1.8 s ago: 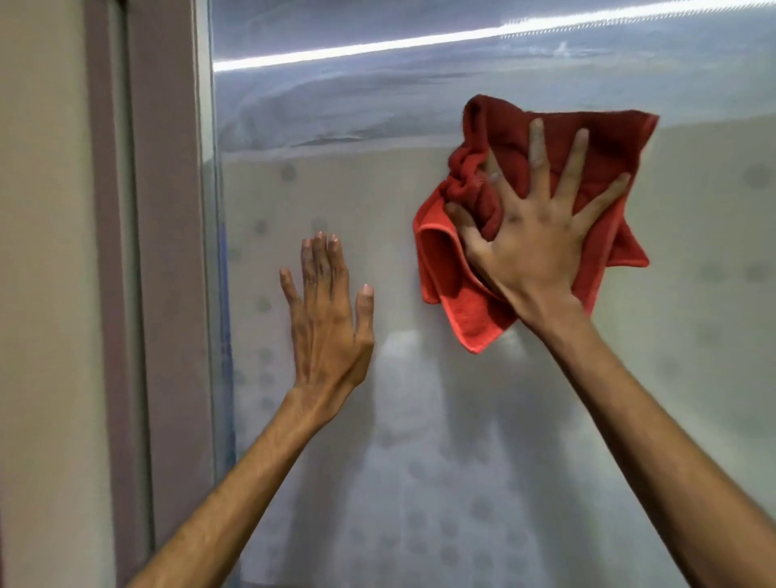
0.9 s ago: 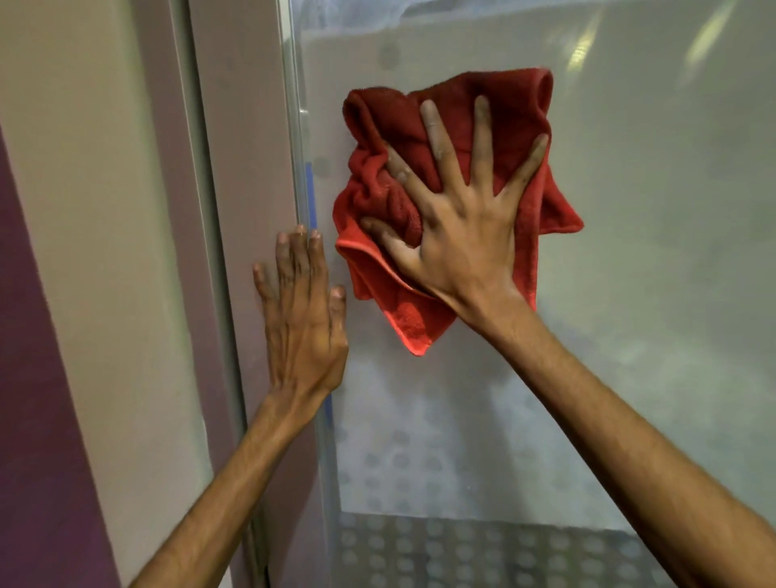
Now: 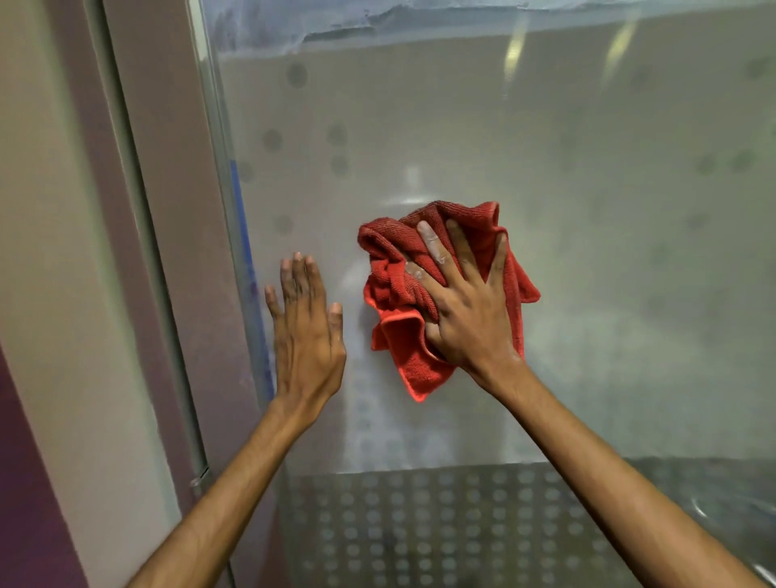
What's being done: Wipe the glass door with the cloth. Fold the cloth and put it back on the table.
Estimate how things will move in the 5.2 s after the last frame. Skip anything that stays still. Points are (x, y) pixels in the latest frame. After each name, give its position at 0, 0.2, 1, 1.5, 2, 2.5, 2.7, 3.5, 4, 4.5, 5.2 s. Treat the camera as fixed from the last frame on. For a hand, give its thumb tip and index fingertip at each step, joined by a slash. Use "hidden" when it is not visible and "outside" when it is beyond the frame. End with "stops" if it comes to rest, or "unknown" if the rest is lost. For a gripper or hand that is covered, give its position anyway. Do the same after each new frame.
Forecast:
red cloth: (439, 289) (512, 273) (757, 247) (696, 327) (466, 317) (312, 334) (297, 352) (430, 553) outside outside outside
left hand: (330, 302)/(302, 261) (389, 288)/(366, 244) (570, 305)/(553, 261) (506, 346)/(491, 303) (344, 345)/(325, 304) (224, 337)/(211, 307) (233, 336)/(222, 321) (436, 460)/(449, 473) (614, 575)/(644, 574) outside outside
right hand: (408, 298)/(407, 255) (485, 286)/(483, 241) (714, 255)/(738, 221) (658, 310)/(683, 292) (425, 326)/(436, 278) (272, 351)/(265, 298) (254, 373)/(244, 320) (483, 538)/(548, 475) outside outside unknown

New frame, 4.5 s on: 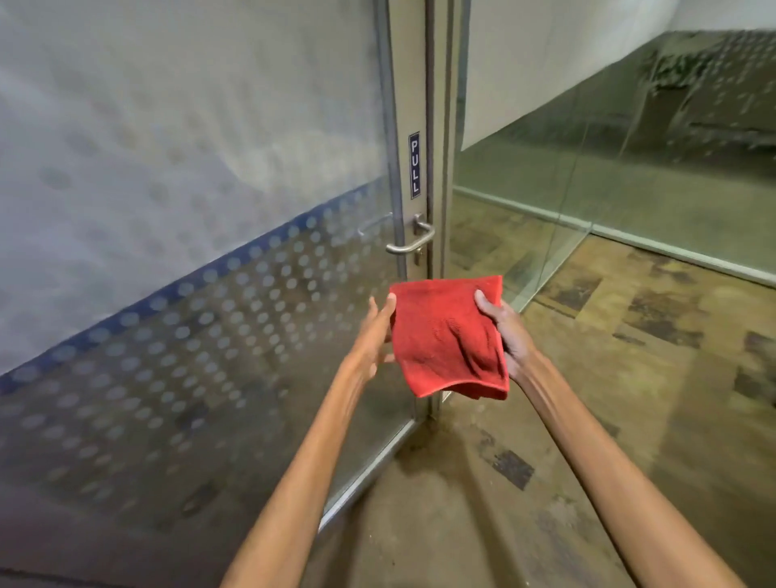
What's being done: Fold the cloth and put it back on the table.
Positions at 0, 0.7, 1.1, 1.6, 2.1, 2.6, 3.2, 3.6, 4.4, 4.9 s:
red cloth: (449, 335) (578, 346) (638, 354) (688, 328) (703, 322) (736, 351) (732, 337) outside outside outside
left hand: (397, 296)/(373, 299) (518, 318)/(510, 342) (619, 286)/(627, 299) (739, 264)/(723, 271) (658, 270)/(670, 268) (674, 298)/(645, 293) (760, 293)/(761, 316) outside outside outside
right hand: (470, 296)/(460, 295) (624, 328)/(622, 326) (669, 351)/(665, 365) (714, 349)/(709, 336) (761, 341)/(765, 337) outside (753, 318)/(758, 313) outside outside outside

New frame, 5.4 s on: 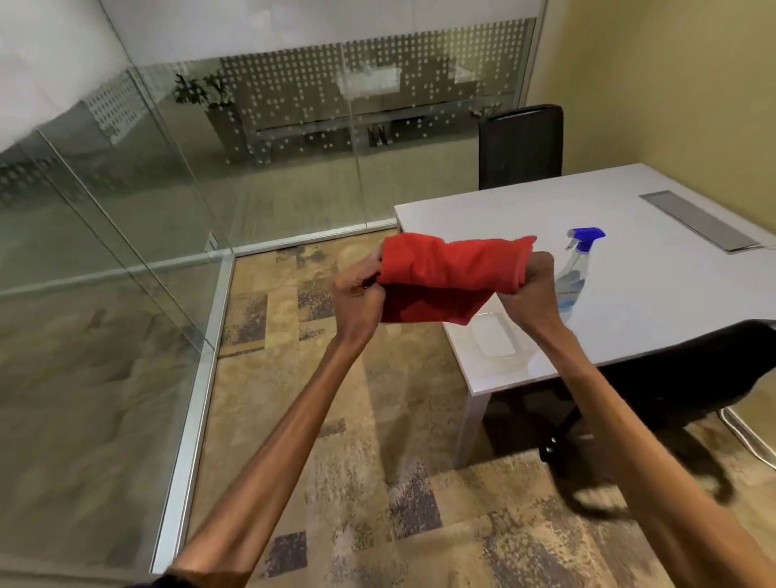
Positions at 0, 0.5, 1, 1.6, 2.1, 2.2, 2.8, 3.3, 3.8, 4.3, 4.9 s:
red cloth: (449, 274) (480, 256) (470, 292) (467, 275) (458, 256) (454, 259) (480, 258) (530, 266) (545, 268) (536, 259) (518, 293)
left hand: (375, 283)/(392, 260) (406, 264)/(417, 237) (405, 232)/(413, 242) (426, 240)/(436, 248) (456, 222)/(474, 220) (452, 232)/(468, 227) (447, 239)/(460, 244) (496, 231)/(508, 255) (500, 287)/(491, 271) (475, 260)/(487, 248) (488, 303)/(480, 296)
right hand: (490, 274)/(493, 289) (506, 263)/(505, 250) (513, 260)/(508, 222) (531, 265)/(507, 264) (494, 255)/(481, 264) (508, 238)/(488, 249) (513, 250)/(522, 251) (542, 237)/(535, 250) (557, 278)/(550, 260) (562, 270)/(548, 265) (526, 298)/(516, 287)

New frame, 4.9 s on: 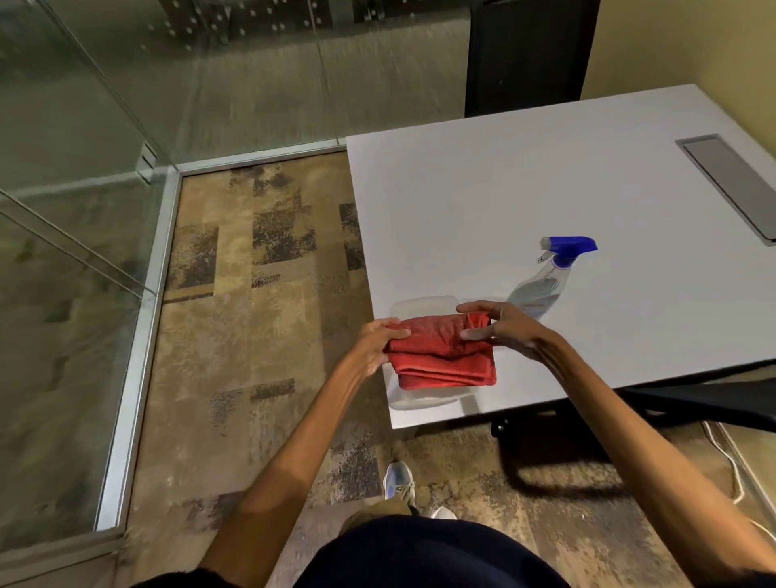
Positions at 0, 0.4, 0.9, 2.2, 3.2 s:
red cloth: (441, 350) (434, 368) (431, 371) (445, 366) (445, 366)
spray bottle with blue nozzle: (546, 281) (546, 281) (546, 281) (559, 276) (461, 264)
left hand: (413, 337)/(406, 322) (411, 359)/(412, 343) (412, 359)/(412, 347) (553, 284)/(541, 269) (456, 274)/(446, 261)
right hand: (462, 340)/(456, 315) (455, 363)/(453, 332) (451, 364)/(447, 346) (545, 267)/(553, 263) (447, 244)/(460, 238)

